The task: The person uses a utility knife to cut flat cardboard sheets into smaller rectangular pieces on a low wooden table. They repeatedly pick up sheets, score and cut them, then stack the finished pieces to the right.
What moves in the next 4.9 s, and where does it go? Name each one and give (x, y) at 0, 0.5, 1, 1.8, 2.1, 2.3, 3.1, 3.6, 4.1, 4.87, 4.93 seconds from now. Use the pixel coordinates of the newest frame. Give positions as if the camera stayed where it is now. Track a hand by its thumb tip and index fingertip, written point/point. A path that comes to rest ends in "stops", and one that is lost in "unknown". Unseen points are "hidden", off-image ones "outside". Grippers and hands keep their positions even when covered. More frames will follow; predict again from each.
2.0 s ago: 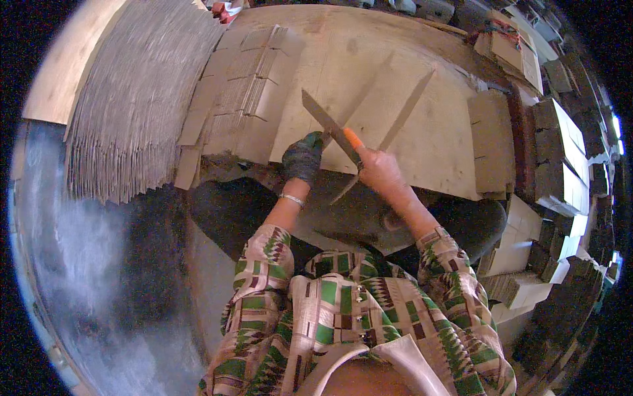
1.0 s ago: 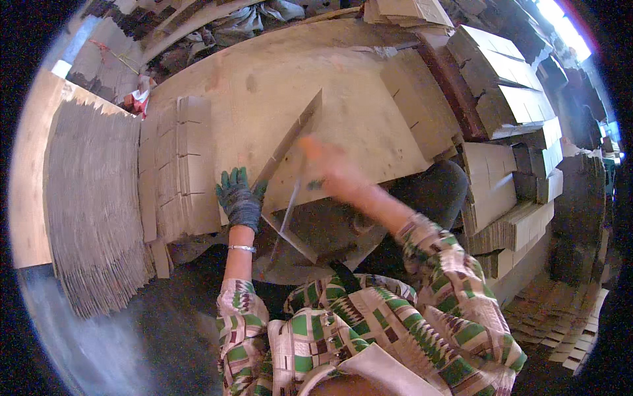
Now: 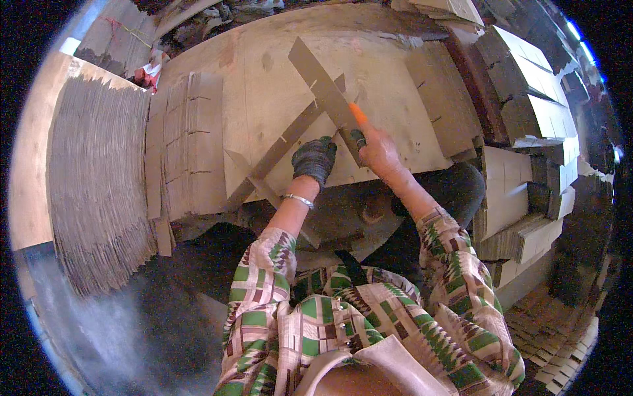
long slotted cardboard strip: (312, 168) (321, 164) (321, 164) (321, 164) (333, 148) (324, 155) (316, 160) (314, 161) (314, 164) (321, 170) (321, 170)
long slotted cardboard strip: (284, 144) (286, 142) (289, 137) (291, 123) (282, 135) (282, 135) (282, 135) (282, 135) (282, 135) (289, 139) (286, 139)
short slotted cardboard strip: (269, 196) (269, 196) (269, 196) (269, 196) (282, 197) (280, 199) (246, 215) stops
short slotted cardboard strip: (329, 97) (325, 101) (321, 106) (331, 107) (331, 116) stops
short slotted cardboard strip: hidden hidden hidden hidden (446, 97) (437, 91) (301, 125) (294, 131) (292, 133) (307, 141) (303, 141)
left hand: (334, 145)/(328, 145) (300, 123)/(297, 126) (300, 121)/(298, 124) (306, 121)/(285, 109) (311, 160)/(292, 141) (312, 175)/(293, 157) (313, 176)/(312, 175) (313, 176)/(312, 177) (312, 174)/(308, 176) (282, 144)/(275, 149) (282, 140)/(269, 142)
right hand: (361, 142)/(357, 105) (364, 146)/(356, 111) (363, 152)/(346, 116) (371, 136)/(362, 104) (459, 129)/(467, 117) (458, 116)/(466, 110) (350, 172)/(329, 138) (340, 169)/(318, 140) (337, 171)/(318, 145) (345, 180)/(324, 149) (349, 178)/(330, 145)

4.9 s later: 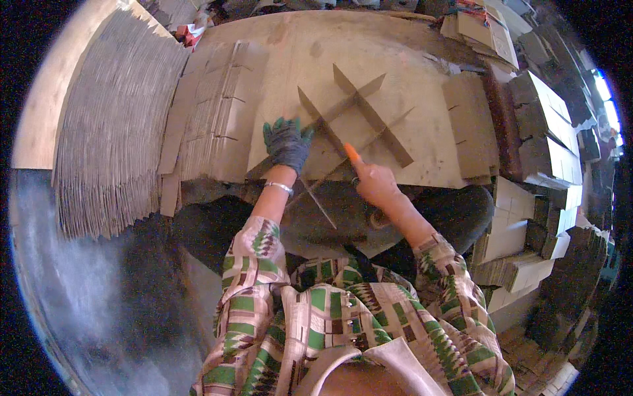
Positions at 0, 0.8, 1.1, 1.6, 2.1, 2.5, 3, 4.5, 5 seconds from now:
long slotted cardboard strip: (310, 129) (211, 89) (169, 126) hidden hidden hidden hidden hidden hidden
long slotted cardboard strip: hidden hidden hidden hidden hidden (236, 112) (316, 124) (367, 138) (370, 159)
short slotted cardboard strip: hidden hidden hidden (473, 124) (471, 123) (459, 119) (360, 95) (309, 138) (342, 171)
long slotted cardboard strip: hidden hidden hidden hidden hidden hidden hidden (316, 123) (333, 113)
left hand: (308, 128)/(294, 127) (215, 105)/(210, 99) (177, 137)/(173, 121) (191, 135)/(178, 126) (233, 166)/(211, 150) (240, 151)/(235, 150) (306, 155)/(303, 150) (297, 150)/(296, 145) (319, 125)/(300, 108)
right hand: (365, 178)/(356, 141) (328, 150)/(326, 145) (340, 181)/(336, 172) (368, 178)/(365, 165) (483, 153)/(485, 136) (470, 144)/(475, 136) (392, 150)/(399, 110) (344, 166)/(327, 137) (385, 154)/(375, 129)

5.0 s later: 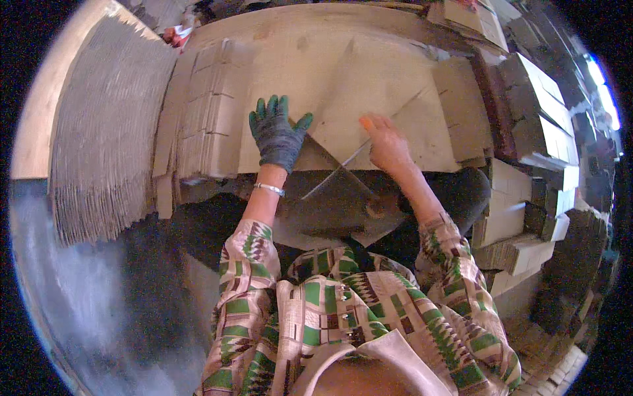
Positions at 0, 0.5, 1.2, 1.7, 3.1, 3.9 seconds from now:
long slotted cardboard strip: (361, 148) (323, 166) (321, 146) (330, 150) (331, 147) (337, 142)
short slotted cardboard strip: (331, 160) (295, 186) (286, 160) stops
long slotted cardboard strip: (321, 104) (308, 118) (299, 117) stops
short slotted cardboard strip: hidden (462, 106) (423, 73) (353, 98) (365, 105) (365, 105)
short slotted cardboard strip: hidden hidden hidden (456, 107) (339, 98) (321, 119)
left hand: (307, 117)/(288, 101) (292, 135)/(277, 118) (348, 130)/(342, 129) (354, 126)/(348, 122) (319, 157)/(318, 157) (327, 147)/(318, 141)
right hand: (376, 143)/(364, 118) (352, 155)/(342, 126) (438, 113)/(446, 86) (368, 138)/(371, 104) (371, 155)/(371, 111) (356, 160)/(343, 124)

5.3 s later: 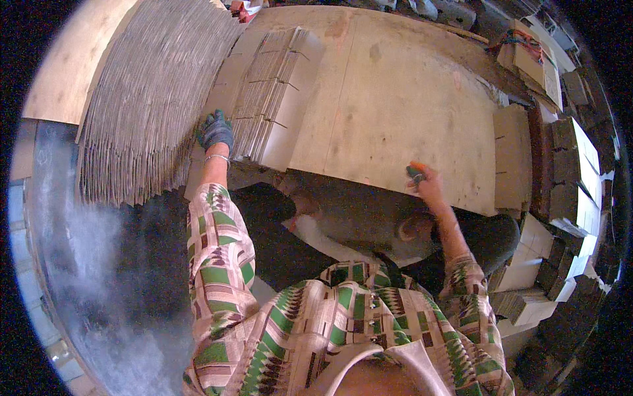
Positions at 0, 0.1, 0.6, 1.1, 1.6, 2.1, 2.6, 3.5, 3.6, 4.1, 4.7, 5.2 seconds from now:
long slotted cardboard strip: hidden hidden (271, 94) (337, 109) (393, 139) (403, 146) (420, 153) (417, 178) (423, 172) (385, 178) (400, 155) (399, 158)
long slotted cardboard strip: hidden hidden (286, 99) (330, 88) (376, 114) (376, 114) (375, 115) (377, 122) (380, 119) (371, 125) stops
short slotted cardboard strip: (511, 156) (511, 156) (511, 150) (397, 106) (374, 116) (377, 134) (375, 129) (385, 166) (393, 176) (351, 182) (358, 158) (358, 158)
short slotted cardboard strip: hidden hidden hidden hidden hidden hidden hidden hidden hidden (512, 156) (515, 149) (441, 117)
left hand: (230, 123)/(219, 112) (237, 120)/(222, 109) (269, 134)/(260, 123) (317, 138)/(312, 135) (361, 163)/(359, 162) (364, 166)/(362, 153) (341, 169)/(343, 153) (357, 140)/(338, 122) (374, 127)/(358, 107) (353, 137)/(344, 118) (403, 153)/(396, 141) (406, 157)/(400, 156)
right hand: (417, 177)/(414, 164) (445, 172)/(448, 155) (521, 178)/(526, 171) (419, 163)/(428, 131) (402, 172)/(402, 137) (405, 182)/(402, 146) (396, 167)/(391, 132) (426, 173)/(422, 143) (435, 167)/(429, 147) (401, 171)/(399, 146) (518, 171)/(525, 162) (442, 168)/(451, 132)

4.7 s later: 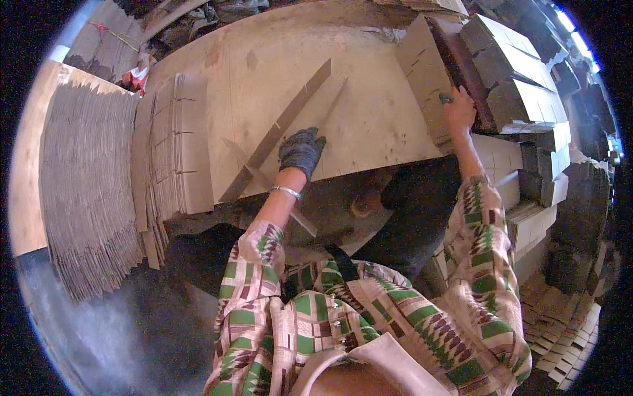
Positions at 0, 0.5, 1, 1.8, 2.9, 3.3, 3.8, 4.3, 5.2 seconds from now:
long slotted cardboard strip: (309, 148) (309, 151) (308, 160) (308, 160) (317, 158) (307, 162) (307, 156) (308, 155) (303, 169)
short slotted cardboard strip: (267, 184) (267, 184) (267, 184) (267, 184) (275, 195) (269, 182) (269, 182) (269, 182) (279, 192)
short slotted cardboard strip: (427, 79) (325, 93) (316, 93) (313, 100) (323, 109) (323, 109) (323, 109) (323, 109) (308, 103)
short slotted cardboard strip: hidden hidden hidden hidden (427, 85) (425, 82) (299, 107) (290, 119) (296, 142)
left hand: (317, 142)/(307, 133) (322, 145)/(318, 145) (290, 119)/(281, 116) (283, 120)/(283, 125) (312, 177)/(296, 160) (302, 174)/(296, 173) (305, 165)/(302, 165) (307, 162)/(304, 165) (253, 141)/(228, 139)
right hand: (443, 99)/(446, 86) (360, 137)/(350, 99) (361, 140)/(348, 102) (351, 142)/(340, 108) (431, 110)/(436, 94) (436, 99)/(446, 95) (346, 155)/(335, 117) (341, 161)/(319, 129) (346, 145)/(338, 110)

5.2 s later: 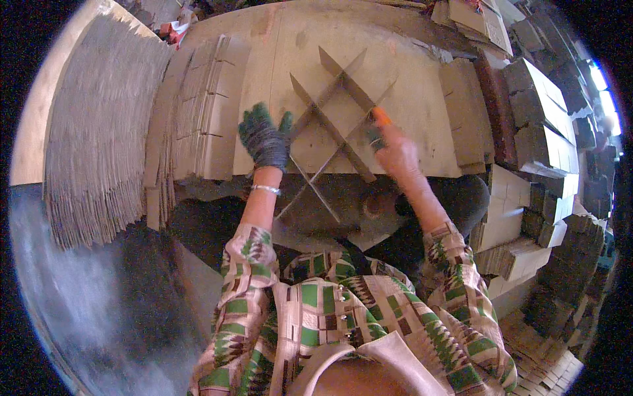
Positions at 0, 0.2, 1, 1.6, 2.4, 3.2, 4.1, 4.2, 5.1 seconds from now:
long slotted cardboard strip: (305, 119) (324, 112) (163, 128) hidden hidden hidden hidden hidden hidden
long slotted cardboard strip: hidden hidden hidden (227, 100) (273, 93) (346, 119) (356, 134) (356, 134) (354, 149)
short slotted cardboard strip: hidden hidden (469, 117) (469, 112) (336, 92) (301, 125) (294, 138) (295, 138) (332, 163)
long slotted cardboard strip: hidden hidden hidden hidden hidden (215, 108) (315, 109) (316, 109) (324, 100)
left hand: (288, 116)/(263, 108) (311, 139)/(300, 124) (170, 142)/(163, 129) (221, 155)/(198, 137) (256, 142)/(254, 138) (232, 145)/(203, 128) (286, 146)/(285, 144) (288, 146)/(286, 144) (305, 122)/(290, 108)
right hand: (379, 145)/(381, 109) (373, 133)/(377, 112) (355, 156)/(352, 150) (472, 140)/(478, 131) (369, 145)/(374, 104) (339, 143)/(330, 108) (329, 163)/(309, 133) (327, 163)/(308, 134) (365, 148)/(355, 132)

